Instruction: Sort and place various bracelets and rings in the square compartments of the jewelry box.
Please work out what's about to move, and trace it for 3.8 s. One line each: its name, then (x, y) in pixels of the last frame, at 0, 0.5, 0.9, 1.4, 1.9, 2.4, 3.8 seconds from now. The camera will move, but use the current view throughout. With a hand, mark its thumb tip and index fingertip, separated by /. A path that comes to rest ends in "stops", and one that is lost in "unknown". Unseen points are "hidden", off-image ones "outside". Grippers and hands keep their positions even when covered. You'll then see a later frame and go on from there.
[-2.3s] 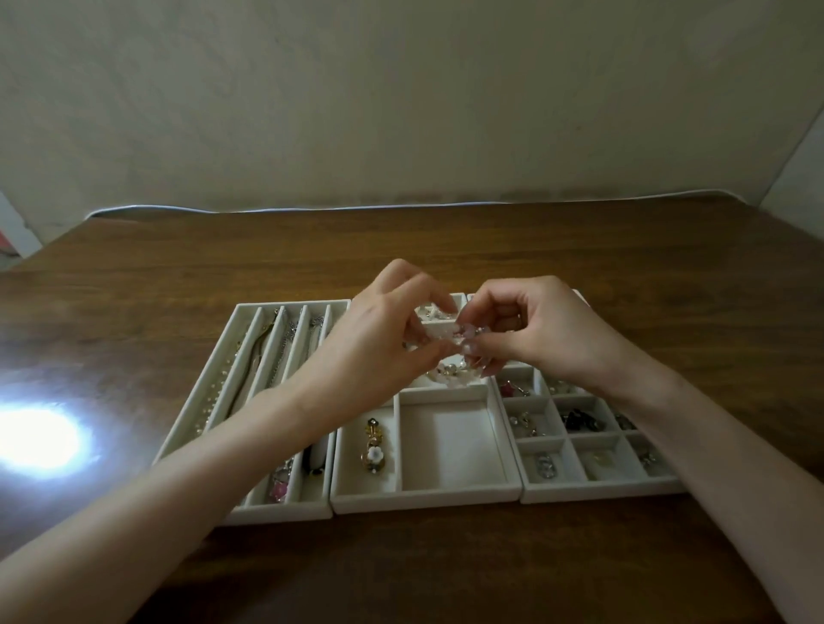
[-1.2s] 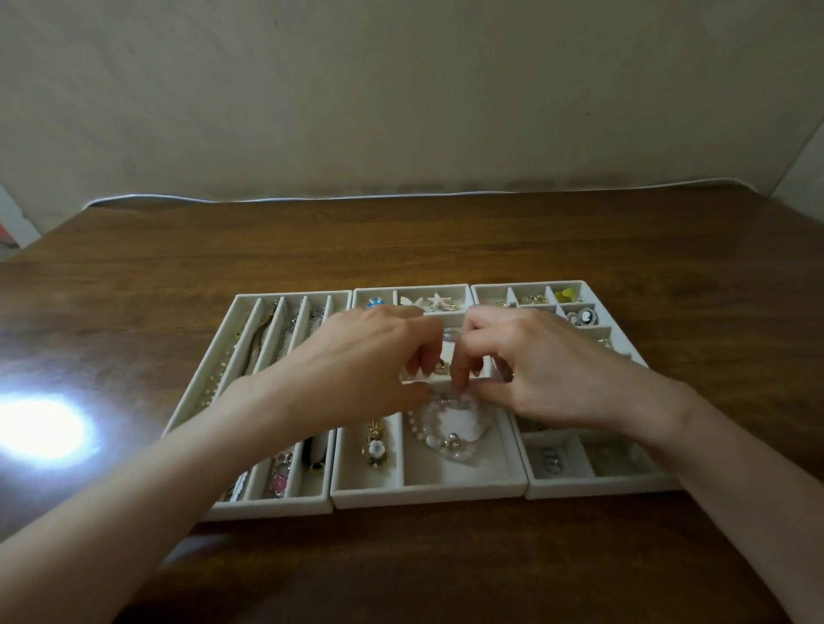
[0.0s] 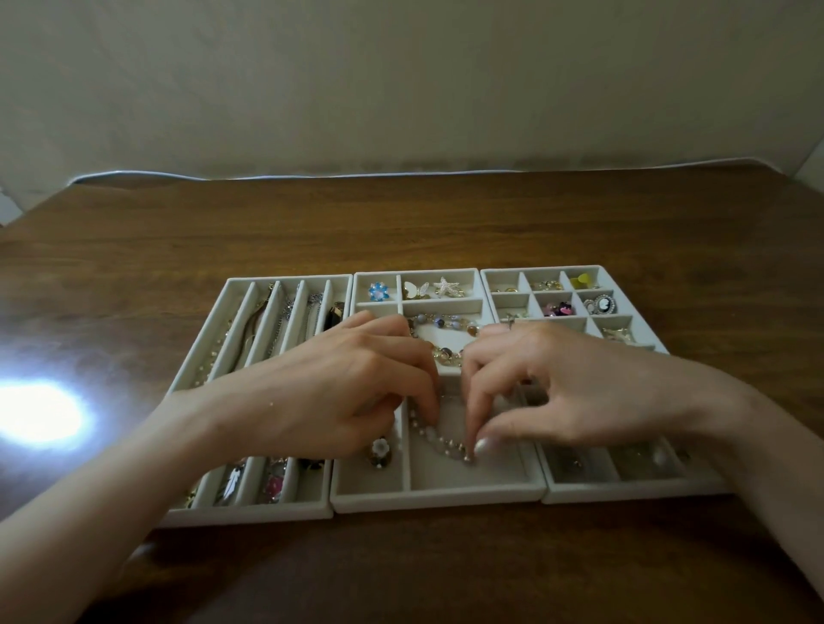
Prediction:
left hand: (388, 402)/(437, 426) (385, 414)/(436, 437) (392, 421)/(443, 440) (380, 329)/(398, 336) (367, 335)/(387, 340) (329, 336)/(382, 362) (378, 314)/(387, 308)
right hand: (463, 452)/(462, 453) (496, 390)/(460, 435) (510, 395)/(476, 449) (483, 392)/(444, 415) (460, 333)/(436, 337) (465, 325)/(443, 326) (507, 292)/(483, 288)

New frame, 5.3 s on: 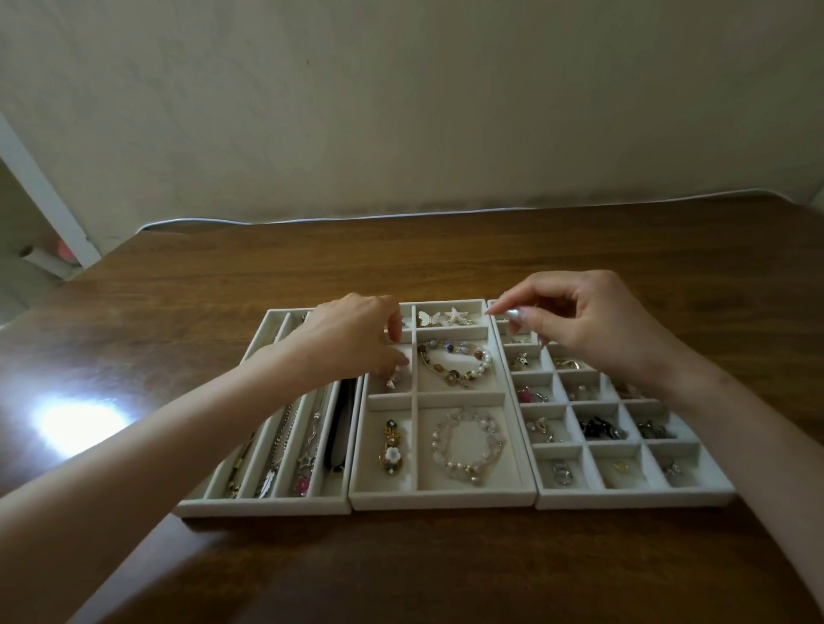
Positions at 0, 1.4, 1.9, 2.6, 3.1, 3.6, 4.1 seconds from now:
left hand: (410, 353)/(401, 334) (494, 285)/(512, 305) (491, 266)/(510, 288) (484, 296)/(512, 311) (484, 295)/(510, 312) (487, 293)/(511, 309) (486, 291)/(510, 304)
right hand: (510, 313)/(489, 312) (529, 294)/(505, 309) (530, 286)/(513, 295) (510, 289)/(508, 292) (515, 290)/(513, 299) stops

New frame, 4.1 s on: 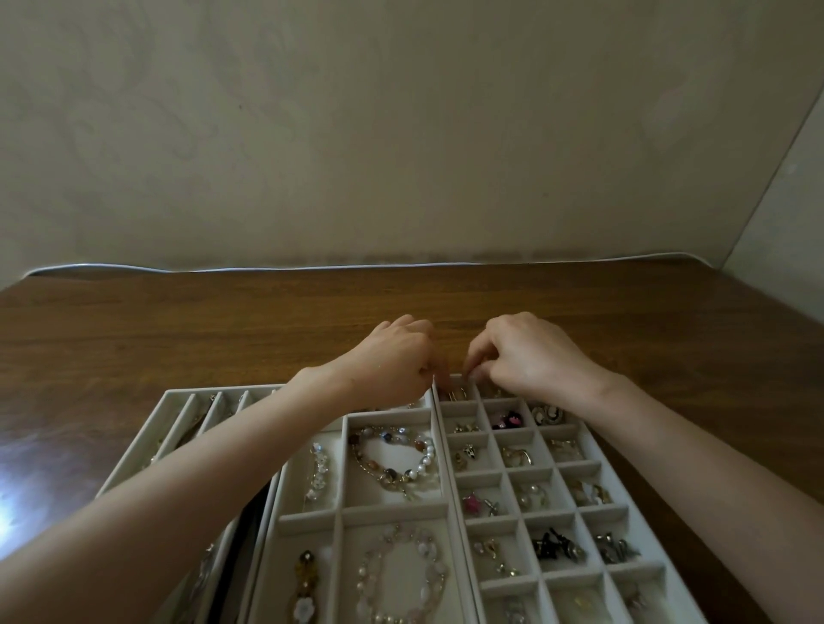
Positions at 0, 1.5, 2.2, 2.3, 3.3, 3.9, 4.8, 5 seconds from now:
gold hoop earring: hidden hidden (493, 351) (490, 342) (476, 330) (486, 345) (491, 333) (496, 336)
gold hoop earring: hidden hidden (492, 389) (492, 389) (511, 360) (517, 345) (498, 342) (499, 348)
left hand: (430, 366)/(456, 378) (497, 385)/(490, 383) (490, 355)/(487, 356) (490, 347)/(484, 350) (491, 347)/(479, 333) (495, 330)/(492, 334) (493, 318)/(484, 317) (497, 325)/(490, 320)
right hand: (466, 366)/(456, 370) (497, 372)/(499, 370) (502, 368)/(501, 367) (487, 377)/(489, 376) (507, 358)/(518, 352) (514, 340)/(509, 335) (496, 355)/(501, 348) (495, 356)/(501, 350)

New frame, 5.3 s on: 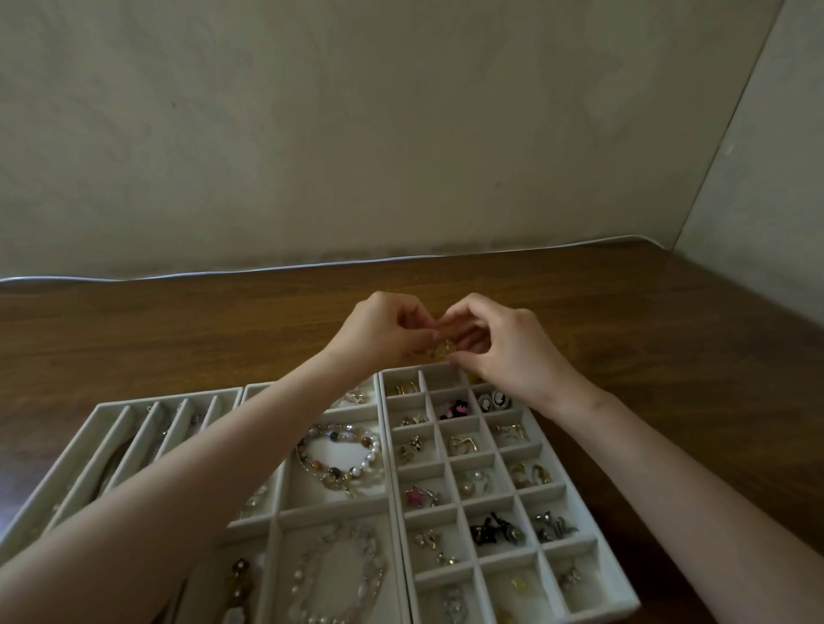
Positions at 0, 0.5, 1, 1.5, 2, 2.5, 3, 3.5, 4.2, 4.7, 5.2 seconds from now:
gold hoop earring: (439, 347) (438, 376) (441, 382) stops
gold hoop earring: (447, 349) (448, 376) (453, 380) stops
yellow earring: (483, 371) (483, 371) (483, 371) (483, 371) (483, 371) (483, 371) (484, 373) (513, 347) (518, 343) stops
left hand: (440, 338)/(437, 334) (445, 355)/(442, 354) (445, 350)/(442, 348) (439, 370)/(443, 372) (443, 374)/(443, 372) (459, 362)/(458, 354) (464, 347)/(465, 346) (484, 362)/(486, 354) (489, 351)/(485, 350) (478, 351)/(470, 351) (480, 358)/(473, 362)
right hand: (443, 359)/(438, 321) (448, 375)/(439, 357) (470, 351)/(448, 362) (470, 358)/(442, 375) (467, 363)/(440, 373) (491, 353)/(481, 358) (479, 364)/(471, 361) (505, 345)/(509, 339) (510, 336)/(505, 335) (525, 338)/(502, 315) (521, 331)/(505, 312)

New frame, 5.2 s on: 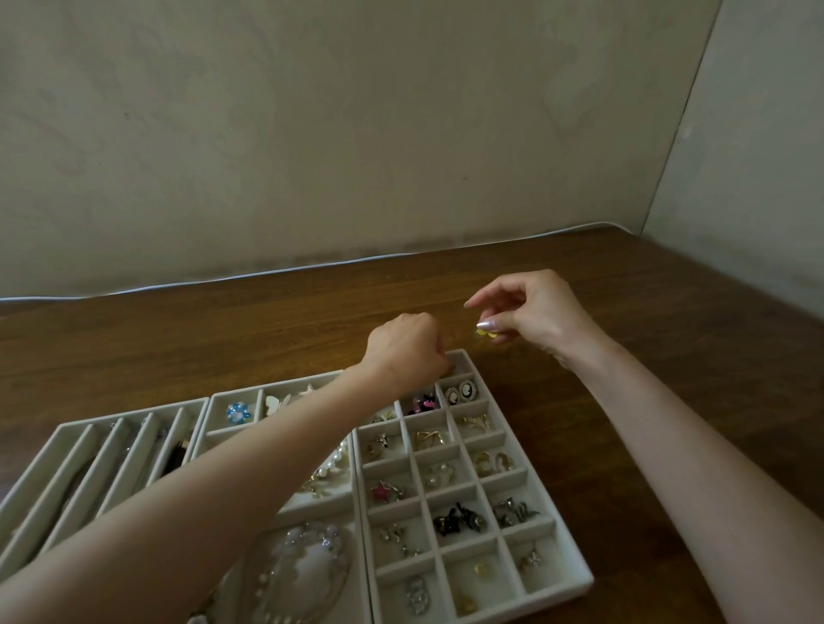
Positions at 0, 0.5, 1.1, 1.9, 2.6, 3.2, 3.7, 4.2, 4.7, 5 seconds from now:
yellow earring: (487, 333) (477, 341) (449, 367) (452, 361) (455, 365) stops
oval cameo earring: (452, 395) (452, 395) (452, 395) (452, 395) (452, 395) (452, 395) (448, 384) (444, 373) (439, 362) (442, 365)
oval cameo earring: (467, 390) (467, 390) (467, 390) (467, 390) (467, 390) (467, 390) (468, 390) (469, 391) (478, 363) (479, 366)
left hand: (448, 353)/(440, 357) (425, 326)/(419, 325) (427, 329)/(423, 332) (450, 354)/(444, 350) (445, 352)/(448, 348) (450, 371)/(449, 368) (473, 373)/(446, 368) (462, 391)/(451, 390) (444, 358)/(433, 351) (448, 360)/(456, 351)
right hand: (485, 323)/(468, 306) (471, 333)/(453, 328) (445, 363)/(443, 361) (448, 357)/(448, 356) (448, 348)/(447, 345) (469, 376)/(458, 375) (459, 370)/(464, 365) (461, 387)/(459, 383) (484, 360)/(480, 354) (483, 363)/(468, 349)

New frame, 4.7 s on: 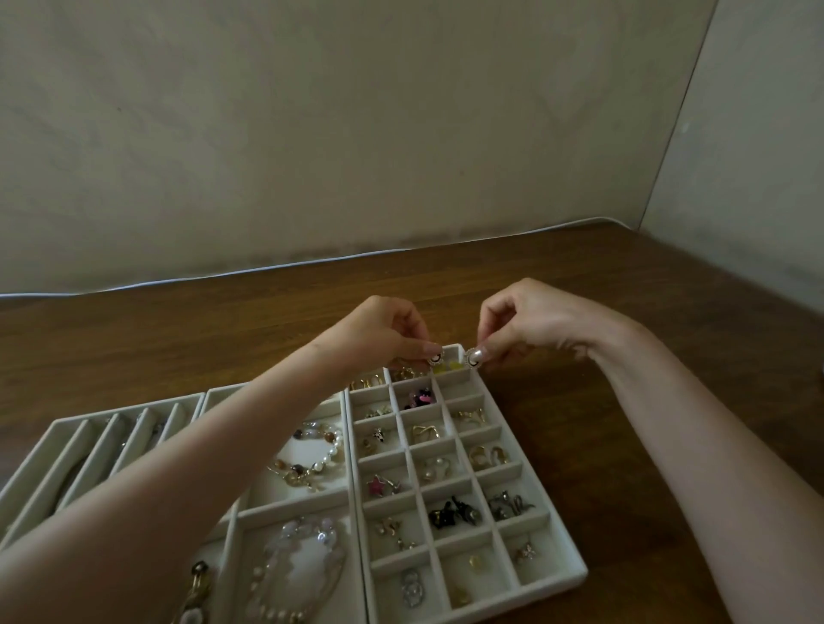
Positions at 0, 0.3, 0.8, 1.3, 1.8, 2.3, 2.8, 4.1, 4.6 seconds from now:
oval cameo earring: (435, 356) (438, 359) (450, 384) stops
oval cameo earring: (474, 358) (476, 361) (475, 357) (469, 380) (465, 386) hidden hidden (463, 385) (463, 385)
black and pink earring: (424, 396) (424, 396) (424, 396) (424, 396) (424, 396) (424, 396) (423, 397) (436, 360) (441, 363)
left hand: (440, 353)/(429, 345) (444, 354)/(453, 346) (461, 377)/(461, 369) (456, 367)/(448, 365) (416, 356)/(410, 355) (409, 379)/(407, 375) (415, 370)/(404, 371) (424, 386)/(417, 374) (423, 382)/(431, 383)
right hand: (480, 355)/(476, 349) (479, 357)/(464, 344) (474, 360)/(465, 351) (462, 377)/(452, 369) (450, 377)/(450, 370) (438, 387)/(427, 368) (408, 389)/(408, 380) (437, 352)/(435, 351) (441, 350)/(438, 349)

